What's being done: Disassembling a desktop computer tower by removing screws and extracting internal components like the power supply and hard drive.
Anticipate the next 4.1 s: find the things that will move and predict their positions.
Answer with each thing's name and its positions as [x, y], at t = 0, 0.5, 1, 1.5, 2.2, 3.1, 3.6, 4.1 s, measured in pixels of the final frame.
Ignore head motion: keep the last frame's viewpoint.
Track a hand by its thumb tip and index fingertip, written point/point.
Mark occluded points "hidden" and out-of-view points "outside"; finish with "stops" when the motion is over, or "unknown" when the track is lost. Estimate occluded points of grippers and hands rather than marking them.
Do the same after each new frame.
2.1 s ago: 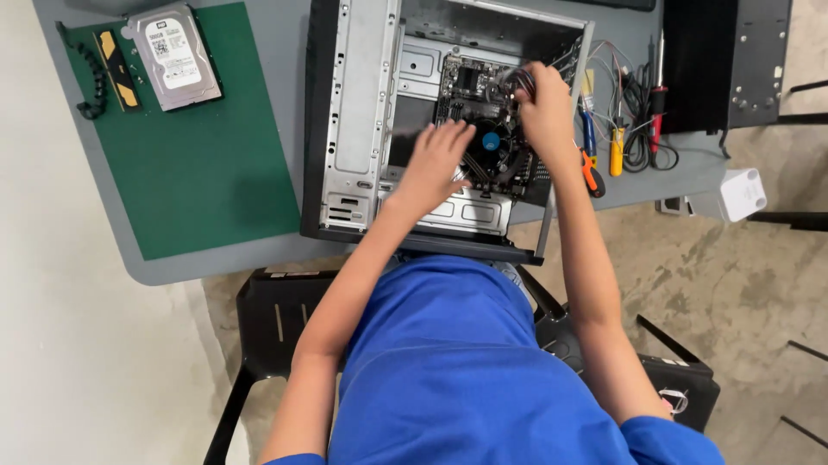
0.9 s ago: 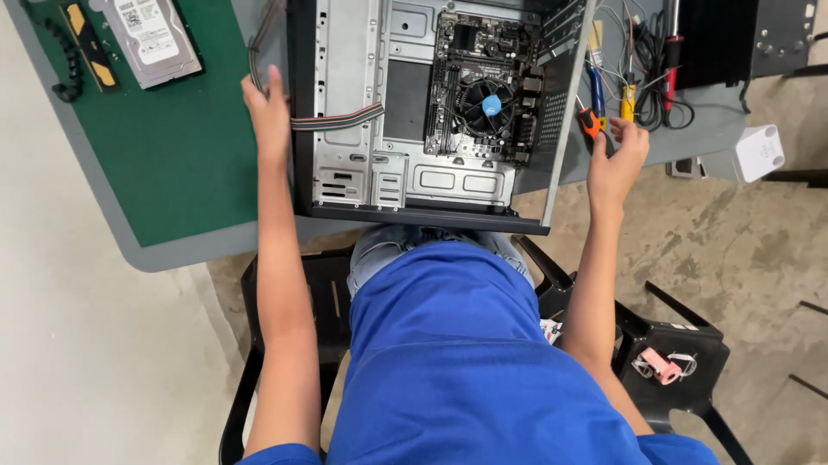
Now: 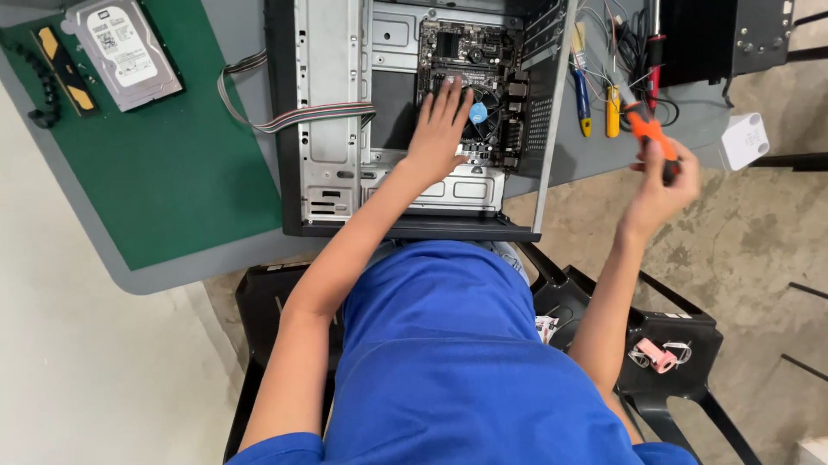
orange and black screwdriver: [644, 130] [617, 191] [553, 183] [551, 185] [595, 102] [494, 26] [489, 27] outside
left hand: [469, 159]/[471, 90] [441, 154]/[494, 119] [434, 146]/[497, 123] [442, 155]/[496, 124] [428, 125]/[431, 75] [422, 152]/[429, 96] stops
right hand: [657, 143]/[663, 141] [666, 195]/[683, 195] [565, 175]/[578, 180] [567, 177]/[581, 180] [623, 121]/[638, 114] [508, 11]/[522, 16] [504, 12]/[518, 16] outside

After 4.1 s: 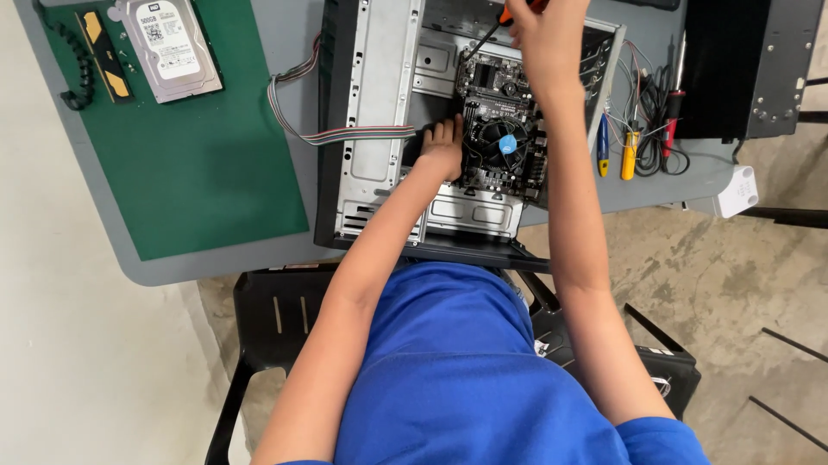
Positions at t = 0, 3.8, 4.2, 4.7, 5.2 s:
orange and black screwdriver: [505, 18] [496, 36] [496, 19] [496, 15] [499, 11]
left hand: [448, 168]/[458, 115] [475, 70]/[459, 13] [495, 41]/[500, 31] [512, 51]/[504, 12] [527, 47]/[492, 17]
right hand: outside [543, 32]/[521, 50] [543, 23]/[544, 25] [502, 30]/[505, 16] [509, 30]/[523, 14]

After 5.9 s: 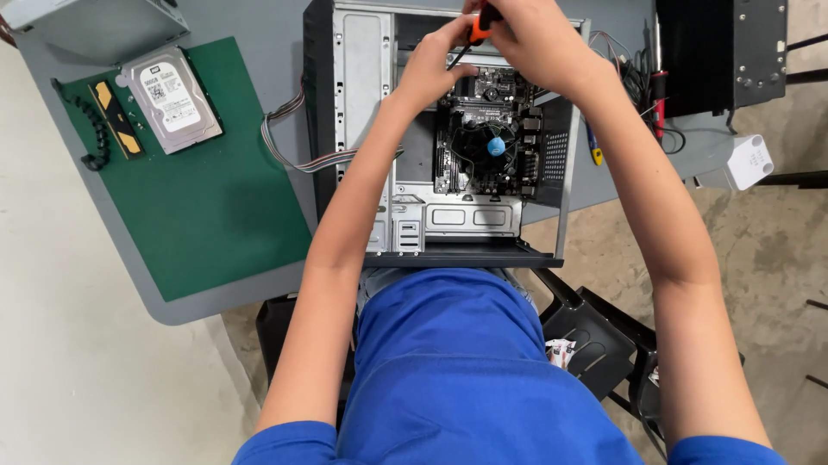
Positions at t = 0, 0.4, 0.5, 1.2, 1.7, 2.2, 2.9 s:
orange and black screwdriver: [477, 31] [479, 24] [474, 36] [477, 22] [481, 22] [482, 17] [478, 14]
left hand: [479, 67]/[478, 20] [470, 54]/[469, 36] [484, 52]/[470, 36] [478, 47]/[452, 53] [432, 85]/[447, 63] [447, 78]/[452, 62] [482, 51]/[454, 53]
right hand: [504, 23]/[480, 15] [460, 34]/[492, 17] [472, 21]/[484, 20] [471, 23]/[470, 6] [475, 32]/outside [536, 27]/[491, 18] outside

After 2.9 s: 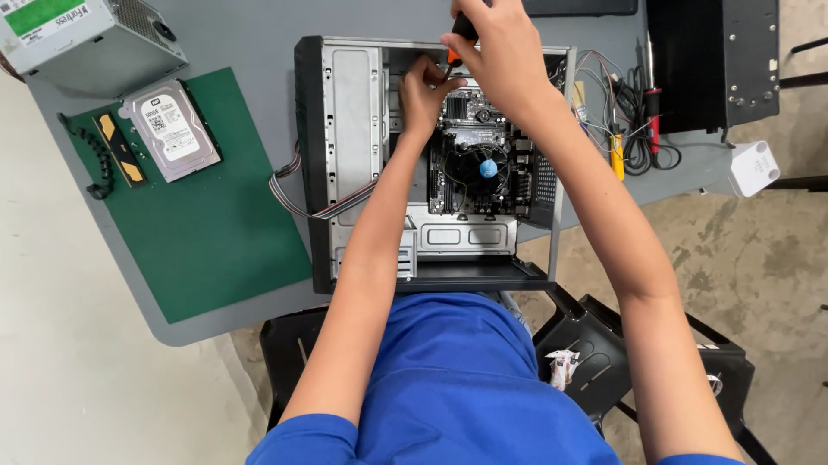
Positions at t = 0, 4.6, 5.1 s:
left hand: [467, 78]/[440, 80] [132, 169]/[121, 165] [133, 166]/[118, 162]

